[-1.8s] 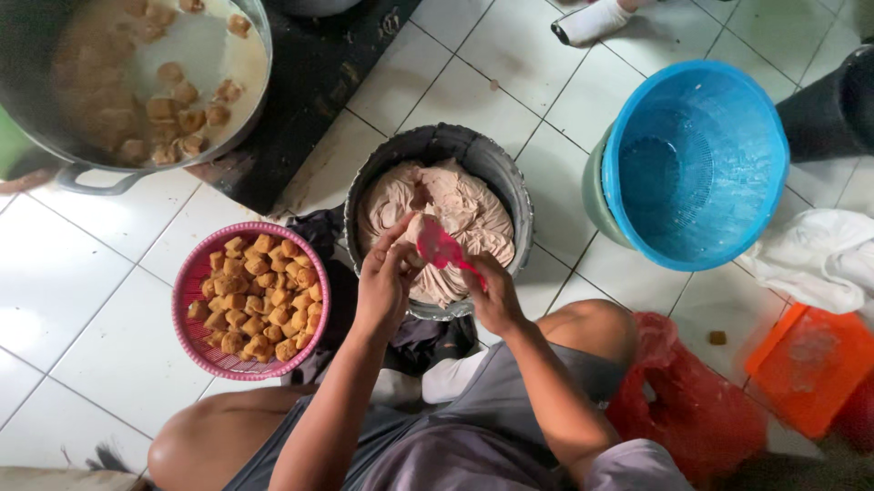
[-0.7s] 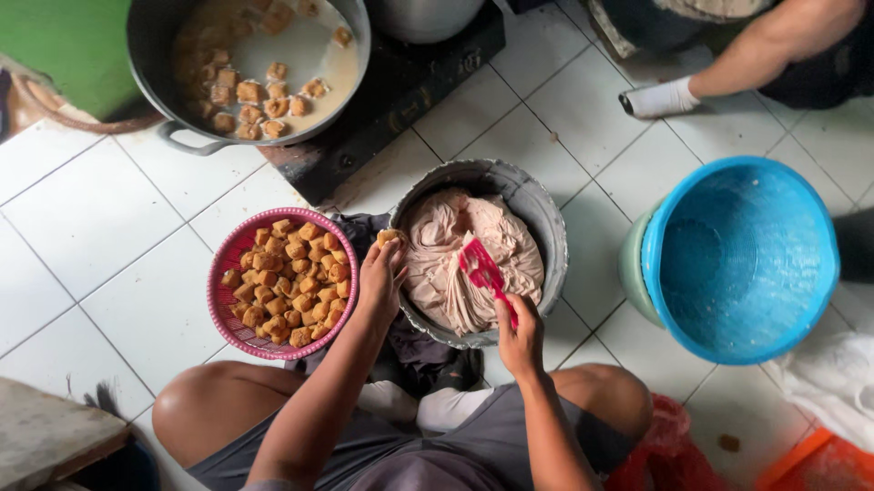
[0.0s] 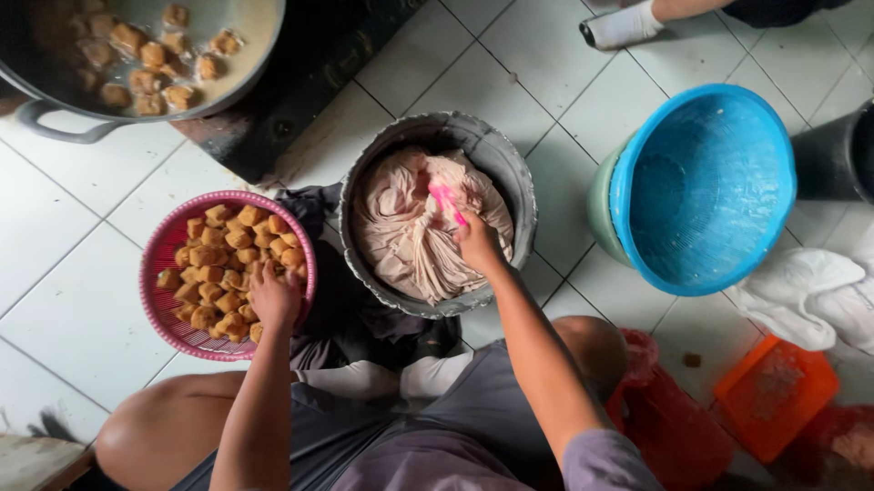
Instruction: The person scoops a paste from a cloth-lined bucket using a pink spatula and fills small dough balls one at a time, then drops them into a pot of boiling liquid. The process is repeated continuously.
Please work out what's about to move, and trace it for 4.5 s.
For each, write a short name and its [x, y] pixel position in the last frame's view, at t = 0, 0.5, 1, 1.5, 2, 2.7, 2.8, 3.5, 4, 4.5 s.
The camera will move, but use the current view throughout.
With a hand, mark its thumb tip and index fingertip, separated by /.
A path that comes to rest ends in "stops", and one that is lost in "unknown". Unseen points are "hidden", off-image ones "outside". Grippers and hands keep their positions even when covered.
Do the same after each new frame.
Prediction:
pink spatula: [448, 205] [434, 198] [446, 216] [466, 237] [471, 250] [468, 246] [460, 253] [470, 245] [468, 253] [448, 272]
golden dough ball: hidden hidden [319, 261] [435, 255] [441, 254] [420, 230] [408, 225] [418, 241] [413, 239] [372, 223]
left hand: [293, 267]/[270, 257] [307, 298]/[292, 288] [312, 263]/[317, 257] [425, 257]/[438, 251] [438, 262]/[443, 251] [410, 232]/[417, 234] [407, 228]/[415, 231] [424, 248]/[419, 227] [410, 245]/[416, 225] [373, 229]/[381, 216]
right hand: [463, 226]/[461, 217] [437, 190]/[438, 193] [448, 231]/[446, 233] [446, 268]/[444, 263] [446, 280]/[454, 262] [471, 257]/[461, 270] [471, 261]/[463, 279] [486, 264]/[494, 249] [489, 274]/[489, 265] [463, 284]/[447, 291]

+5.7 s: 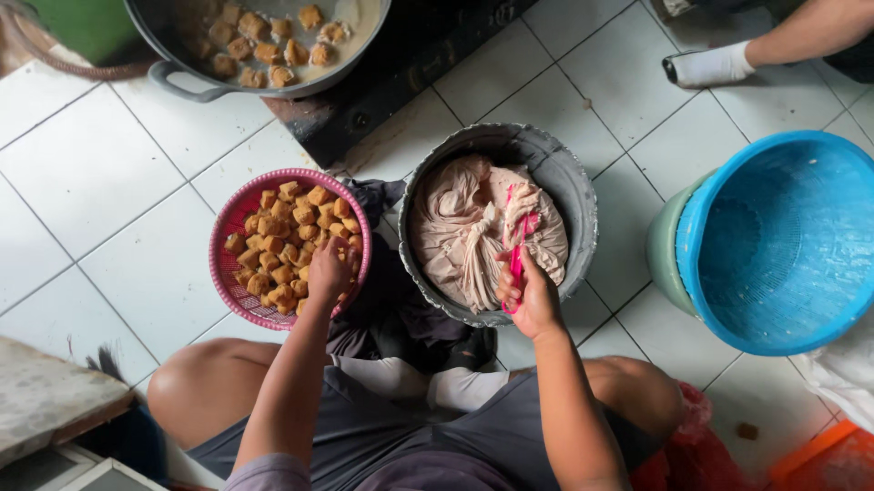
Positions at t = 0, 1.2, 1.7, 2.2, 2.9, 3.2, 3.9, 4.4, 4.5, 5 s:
pink spatula: [519, 251] [514, 217] [491, 235] [528, 248] [511, 256] [536, 237] [524, 260] [540, 263] [531, 254] [527, 247]
golden dough ball: [341, 252] [465, 244] [471, 218] [490, 230] [458, 216] [483, 206] [366, 192] hidden hidden hidden
left hand: [356, 249]/[348, 245] [467, 240]/[466, 242] [476, 229]/[466, 211] [480, 260]/[477, 210] [464, 217]/[473, 180] [474, 222]/[481, 193] [364, 193]/[370, 192] [318, 188]/[302, 176] [346, 247]/[315, 224] [312, 263]/[309, 250]
right hand: [526, 248]/[499, 258] [484, 243]/[484, 245] [504, 256]/[477, 262] [535, 263]/[534, 255] [533, 277]/[542, 268] [548, 261]/[545, 256] [535, 278]/[514, 288] [549, 274]/[521, 287] [540, 268]/[513, 282] [534, 257]/[507, 267]

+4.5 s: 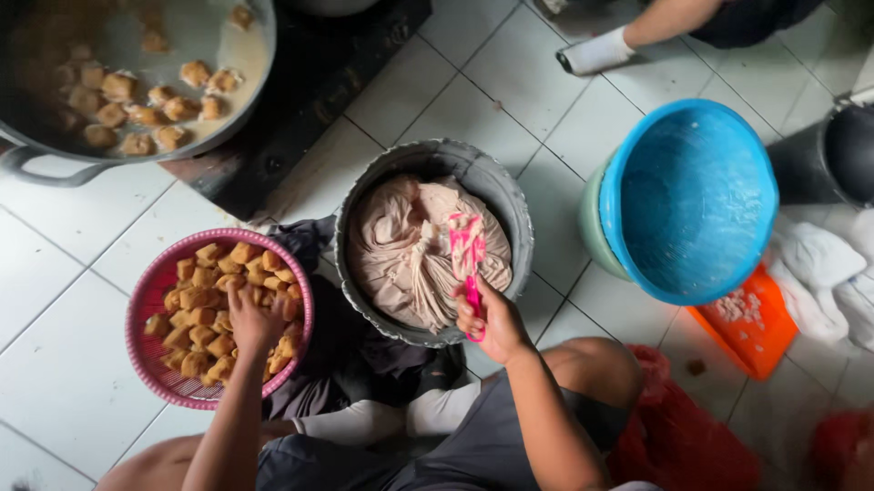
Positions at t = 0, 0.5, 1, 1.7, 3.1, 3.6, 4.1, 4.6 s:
pink spatula: [470, 266] [464, 260] [463, 237] [476, 232] [452, 256] [447, 258] [463, 281] [479, 217]
golden dough ball: hidden [247, 316] [416, 278] [424, 265] [395, 241] [406, 259] [274, 240] hidden
left hand: [285, 292]/[247, 275] [251, 316]/[245, 303] [413, 283]/[412, 261] [412, 269]/[418, 268] [389, 257]/[397, 230] [417, 274]/[407, 241] [277, 235]/[279, 234] [276, 278]/[250, 263]
right hand: [480, 278]/[458, 296] [473, 269]/[449, 284] [429, 284]/[427, 276] [440, 269]/[438, 265] [473, 277]/[474, 234] [473, 276]/[471, 237] [478, 300]/[475, 267] [483, 238]/[476, 239]

